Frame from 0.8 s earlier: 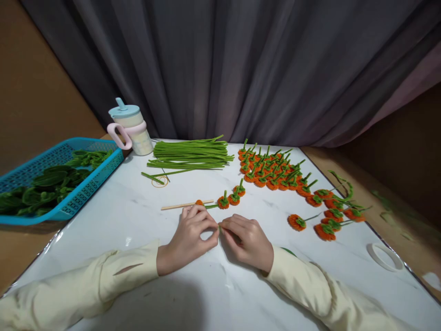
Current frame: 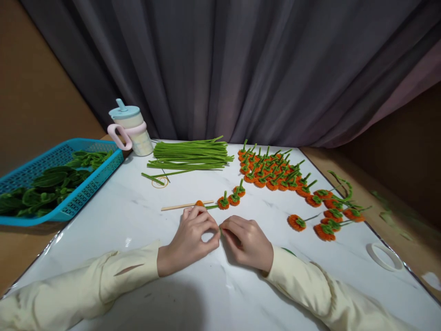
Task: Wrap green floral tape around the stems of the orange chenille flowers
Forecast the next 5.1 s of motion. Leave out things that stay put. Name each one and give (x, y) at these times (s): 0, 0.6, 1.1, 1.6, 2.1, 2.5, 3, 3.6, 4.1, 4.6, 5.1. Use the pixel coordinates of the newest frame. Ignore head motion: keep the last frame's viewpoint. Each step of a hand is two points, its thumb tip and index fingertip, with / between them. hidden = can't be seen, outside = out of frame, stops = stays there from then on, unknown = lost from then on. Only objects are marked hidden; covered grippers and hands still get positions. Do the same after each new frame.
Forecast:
green floral tape roll: (287, 252) (287, 252) (288, 253) (288, 253) (288, 252) (289, 252) (265, 268) (265, 268) (288, 251) (268, 267) (287, 252)
left hand: (216, 229)/(218, 235) (216, 228)/(219, 233) (217, 228)/(219, 234) (215, 230)/(219, 235) (219, 231)/(232, 231) (221, 227)/(223, 226) (215, 224)/(217, 219) (222, 230)/(208, 244) (221, 236)/(208, 246) (220, 235)/(209, 250) (218, 217)/(209, 233)
right hand: (227, 232)/(220, 233) (227, 230)/(221, 232) (230, 233)/(221, 233) (230, 232)/(222, 234) (229, 234)/(221, 238) (227, 233)/(220, 225) (217, 232)/(220, 239) (216, 238)/(217, 246) (215, 246)/(222, 254) (219, 246)/(226, 256) (215, 256)/(219, 267)

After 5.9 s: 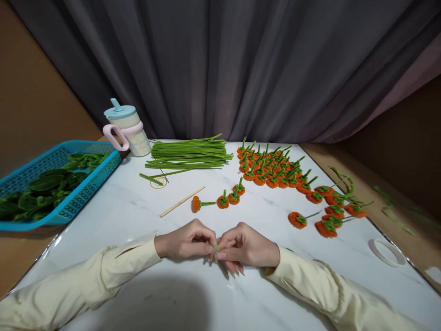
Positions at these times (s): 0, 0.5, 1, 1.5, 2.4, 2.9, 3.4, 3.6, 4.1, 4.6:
green floral tape roll: (269, 270) (269, 270) hidden hidden hidden (263, 265) (261, 264) (257, 263) stops
left hand: (220, 251)/(211, 261) (215, 252)/(209, 262) (215, 256)/(206, 265) (213, 267)/(203, 272) (222, 256)/(207, 263) (223, 250)/(209, 262) (220, 254)/(210, 267) (221, 249)/(211, 264) (229, 240)/(209, 255) (217, 216)/(203, 231)
right hand: (215, 257)/(218, 265) (215, 257)/(215, 265) (216, 258)/(210, 270) (220, 264)/(217, 275) (217, 268)/(215, 273) (217, 256)/(221, 274) (222, 256)/(220, 277) (225, 254)/(223, 273) (224, 248)/(225, 265) (226, 238)/(214, 255)

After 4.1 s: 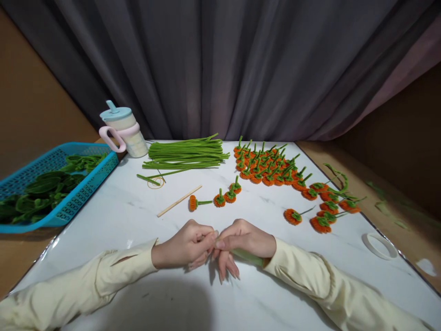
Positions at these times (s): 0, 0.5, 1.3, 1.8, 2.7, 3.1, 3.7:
green floral tape roll: (249, 257) (249, 254) (261, 264) (229, 243) (289, 271) (296, 274) (296, 272)
small pale scrap of tape: hidden hidden hidden (212, 216) (237, 206) outside hidden
left hand: (223, 236)/(204, 252) (212, 214)/(199, 229) (206, 209)/(211, 214) (184, 227)/(219, 219) (184, 241)/(228, 237) (194, 240)/(219, 234) (198, 244)/(220, 236)
right hand: (218, 244)/(220, 261) (219, 234)/(209, 251) (214, 248)/(209, 240) (226, 219)/(218, 210) (237, 204)/(239, 213) outside outside

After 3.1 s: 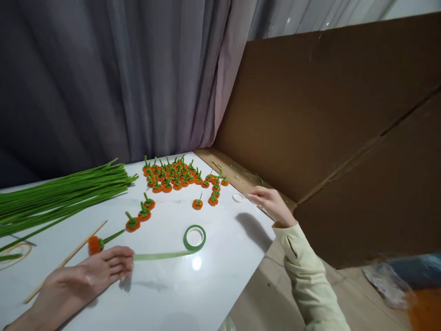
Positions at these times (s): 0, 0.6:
right hand: (248, 194)/(248, 199) (267, 202)/(271, 201)

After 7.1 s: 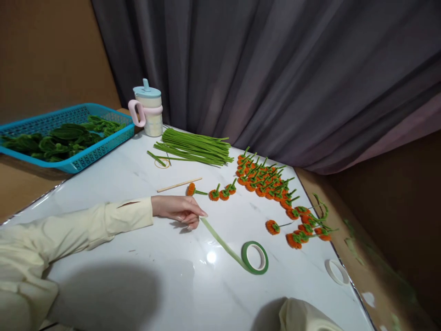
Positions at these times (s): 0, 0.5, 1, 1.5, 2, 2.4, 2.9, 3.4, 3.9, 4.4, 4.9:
orange chenille flower with green stem: (193, 190) (193, 190) (193, 187) (201, 206) (207, 210) stops
green floral tape roll: (254, 257) (254, 258) (256, 245) (260, 237) stops
left hand: (207, 215)/(183, 219) (177, 190)/(195, 180) (186, 198)/(200, 191) (196, 215)/(208, 201) (198, 216)/(210, 210) (201, 212)/(207, 213) (199, 210)/(210, 208) (198, 212)/(212, 210) (198, 212)/(213, 211) (198, 212)/(212, 210) (200, 211)/(206, 210)

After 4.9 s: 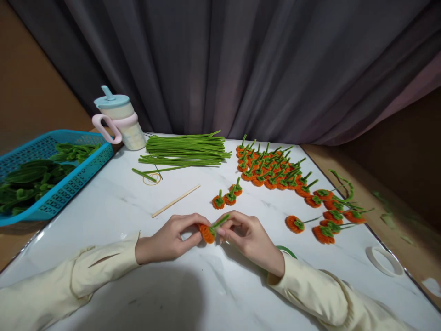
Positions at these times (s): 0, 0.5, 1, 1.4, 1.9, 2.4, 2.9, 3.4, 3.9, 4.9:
orange chenille flower with green stem: (208, 232) (207, 234) (208, 239) (207, 236) (207, 240) (205, 235) (207, 240) (208, 239) (209, 243) (206, 242)
left hand: (203, 233)/(211, 230) (206, 234)/(208, 231) (200, 237)/(212, 236) (204, 235)/(207, 233) (209, 234)/(208, 235) (194, 234)/(206, 225) (195, 238)/(213, 238) (196, 241)/(219, 242) (198, 240)/(219, 239) (209, 239)/(207, 239)
right hand: (216, 228)/(219, 233) (217, 235)/(218, 234) (216, 239)/(217, 239) (215, 240)/(215, 236) (223, 239)/(216, 243) (219, 242)/(220, 229) (216, 241)/(220, 233) (215, 239)/(218, 236) (216, 237)/(220, 237) (229, 251)/(211, 246)

